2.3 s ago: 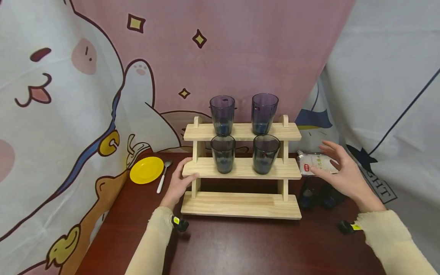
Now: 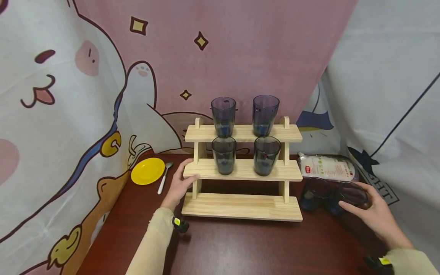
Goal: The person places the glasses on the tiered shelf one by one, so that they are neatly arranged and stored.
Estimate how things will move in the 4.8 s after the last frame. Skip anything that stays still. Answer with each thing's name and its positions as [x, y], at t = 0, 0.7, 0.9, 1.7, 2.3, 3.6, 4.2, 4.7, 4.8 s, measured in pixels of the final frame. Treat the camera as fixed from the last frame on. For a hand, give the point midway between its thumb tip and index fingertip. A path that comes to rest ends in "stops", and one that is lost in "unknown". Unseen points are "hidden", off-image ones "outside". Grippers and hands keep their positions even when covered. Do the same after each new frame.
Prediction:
dark translucent glass: [347, 199] [352, 210] [346, 212] [298, 204] [258, 200] [229, 196] [225, 194] stops
right hand: [352, 192] [358, 203] [353, 205] [300, 201] [260, 196] [229, 192] [225, 190] [237, 194] [243, 196]

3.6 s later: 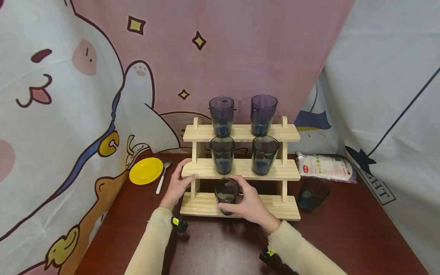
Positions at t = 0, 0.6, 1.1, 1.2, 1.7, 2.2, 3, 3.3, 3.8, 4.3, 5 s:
dark translucent glass: [313, 194] [313, 194] [313, 194] [313, 194] [313, 194] [313, 194] [314, 193] [314, 193] [316, 195] [324, 197] [304, 197]
right hand: [227, 192] [223, 190] [235, 194] [241, 195] [282, 194] [319, 183] [318, 186] [316, 186] [319, 189] [327, 191] [306, 192]

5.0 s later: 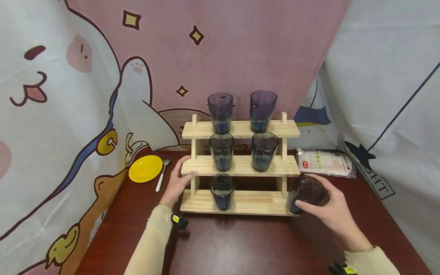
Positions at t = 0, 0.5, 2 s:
dark translucent glass: [305, 194] [286, 195] [265, 194]
right hand: [306, 189] [286, 190] [266, 189]

